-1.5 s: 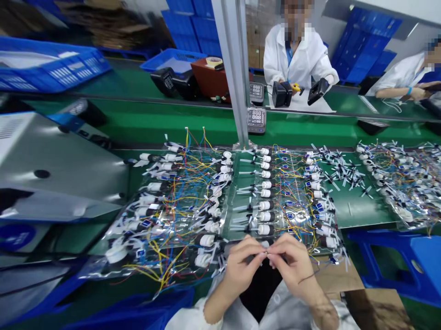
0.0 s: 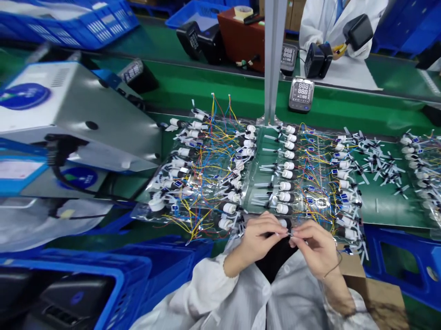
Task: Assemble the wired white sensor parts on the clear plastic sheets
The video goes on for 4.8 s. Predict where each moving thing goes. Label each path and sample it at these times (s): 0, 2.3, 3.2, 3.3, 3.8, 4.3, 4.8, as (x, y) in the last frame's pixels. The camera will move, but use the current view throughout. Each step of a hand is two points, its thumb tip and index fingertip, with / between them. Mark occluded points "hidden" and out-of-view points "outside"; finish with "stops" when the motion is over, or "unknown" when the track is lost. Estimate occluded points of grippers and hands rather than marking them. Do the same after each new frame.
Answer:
white wired cylindrical part with tubes: (283, 225) (289, 234) stops
white wired cylindrical part with tubes: (283, 209) (290, 218) (143, 229) (205, 211) (284, 213) stops
left hand: (286, 234)/(288, 233) (270, 214)/(276, 214) unknown
right hand: (293, 237)/(293, 240) (310, 233)/(307, 228) (334, 216)/(329, 214) (366, 218)/(364, 218) unknown

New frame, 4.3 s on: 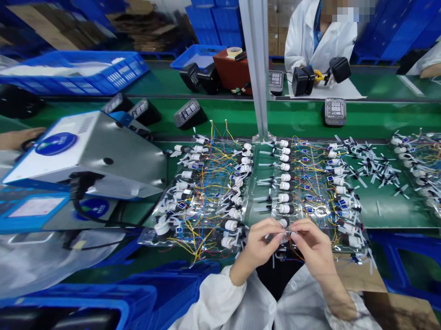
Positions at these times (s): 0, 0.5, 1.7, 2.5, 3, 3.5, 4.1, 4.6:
white wired cylindrical part with tubes: (283, 224) (283, 224) (283, 224) (283, 238) (282, 223) stops
left hand: (281, 235)/(286, 234) (283, 235)/(286, 233) (287, 241)/(289, 240) (269, 245)/(281, 241) (284, 245)/(284, 244) (279, 244)/(285, 244) (285, 244)/(286, 240) (265, 227)/(264, 221)
right hand: (294, 234)/(291, 232) (292, 235)/(291, 236) (294, 240)/(293, 242) (293, 287)/(285, 280) (296, 264)/(291, 251) (297, 254)/(296, 239) (326, 244)/(324, 239) (294, 241)/(285, 233)

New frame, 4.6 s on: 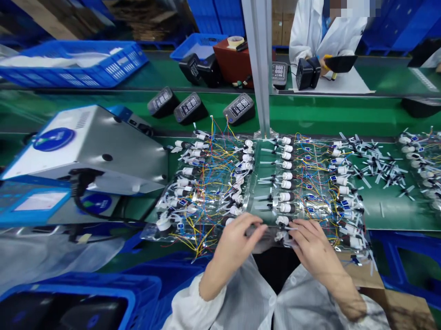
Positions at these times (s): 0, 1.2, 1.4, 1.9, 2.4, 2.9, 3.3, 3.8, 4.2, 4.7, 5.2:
white wired cylindrical part with tubes: (285, 208) (269, 204) (258, 208) (265, 198) (270, 204) (276, 210) (281, 215) (290, 205) (288, 228) (283, 200) (284, 208)
left hand: (266, 227)/(264, 221) (241, 196)/(245, 198) (236, 181)/(237, 183) (241, 175)/(241, 173) (300, 225)/(308, 229) (298, 201)/(302, 203) (295, 212)/(302, 214) (299, 203)/(300, 206) (300, 228)/(304, 225) (265, 197)/(274, 196) (277, 206)/(280, 203)
right hand: (295, 241)/(286, 233) (308, 230)/(305, 217) (307, 236)/(305, 230) (315, 233)/(311, 234) (323, 230)/(320, 236) (325, 246)/(325, 231) (302, 217)/(298, 201) (332, 211)/(326, 208) (308, 213)/(299, 208) (428, 211)/(435, 210) (343, 230)/(343, 228)

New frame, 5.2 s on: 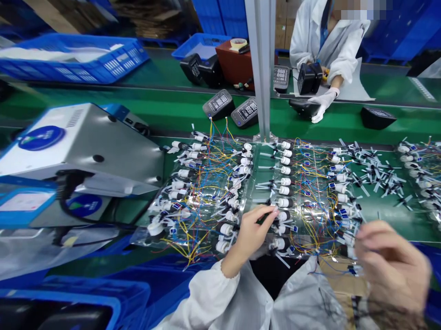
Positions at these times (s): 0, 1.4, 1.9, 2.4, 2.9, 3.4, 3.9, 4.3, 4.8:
white wired cylindrical part with tubes: (283, 203) (283, 203) (283, 203) (283, 203) (283, 203) (283, 203) (283, 203) (284, 203) (264, 210)
left hand: (275, 214)/(278, 210) (281, 221)/(284, 218) (282, 222)/(284, 222) (284, 224)/(286, 223) (284, 227)/(287, 226) (287, 228)/(290, 229) (262, 217)/(257, 197) (268, 203)/(264, 193) (241, 207)/(241, 201)
right hand: (342, 243)/(342, 241) (290, 223)/(286, 222) (290, 224)/(287, 227) (293, 226)/(290, 227) (293, 230)/(290, 231) (292, 231)/(291, 233) (299, 227)/(296, 222) (306, 224)/(300, 219) (325, 221)/(321, 219)

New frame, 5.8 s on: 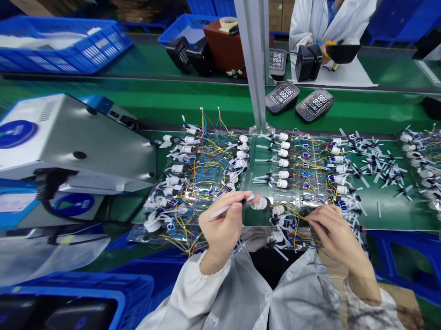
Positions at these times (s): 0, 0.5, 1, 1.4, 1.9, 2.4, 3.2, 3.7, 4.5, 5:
white wired cylindrical part with tubes: (260, 204) (243, 203) (266, 202) (279, 201) (270, 202) (269, 201) (268, 200) (280, 196) stops
left hand: (236, 203)/(240, 198) (196, 200)/(206, 195) (304, 226)/(309, 214) (293, 198)/(292, 206) (283, 191)/(285, 200) (279, 183)/(279, 193) (254, 181)/(257, 175) (269, 195)/(277, 190) (281, 205)/(285, 205) (282, 206)/(285, 206)
right hand: (312, 221)/(305, 221) (322, 215)/(319, 214) (318, 212)/(316, 211) (337, 207)/(343, 193) (314, 212)/(313, 206) (322, 219)/(319, 221) (413, 212)/(410, 216) (395, 209)/(408, 204) (289, 211)/(287, 204) (290, 207)/(286, 208)

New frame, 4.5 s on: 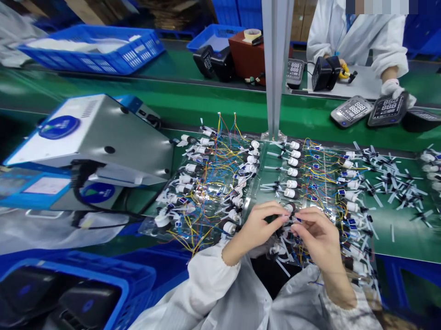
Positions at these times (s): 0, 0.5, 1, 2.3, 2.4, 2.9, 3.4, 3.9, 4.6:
white wired cylindrical part with tubes: (290, 192) (290, 192) (290, 192) (290, 192) (290, 192) (290, 192) (291, 195) (268, 189) (269, 183)
left hand: (288, 218)/(292, 218) (289, 219)/(292, 219) (290, 223)/(296, 223) (291, 225)/(294, 227) (291, 225)/(294, 228) (258, 197)/(255, 190) (285, 199)/(286, 194) (258, 188)/(262, 187) (287, 174)/(281, 180)
right hand: (296, 225)/(294, 218) (297, 221)/(293, 221) (298, 225)/(293, 225) (296, 228)/(295, 230) (296, 228)/(295, 230) (306, 223)/(304, 219) (297, 234)/(291, 228) (337, 241)/(334, 234) (315, 217)/(313, 218)

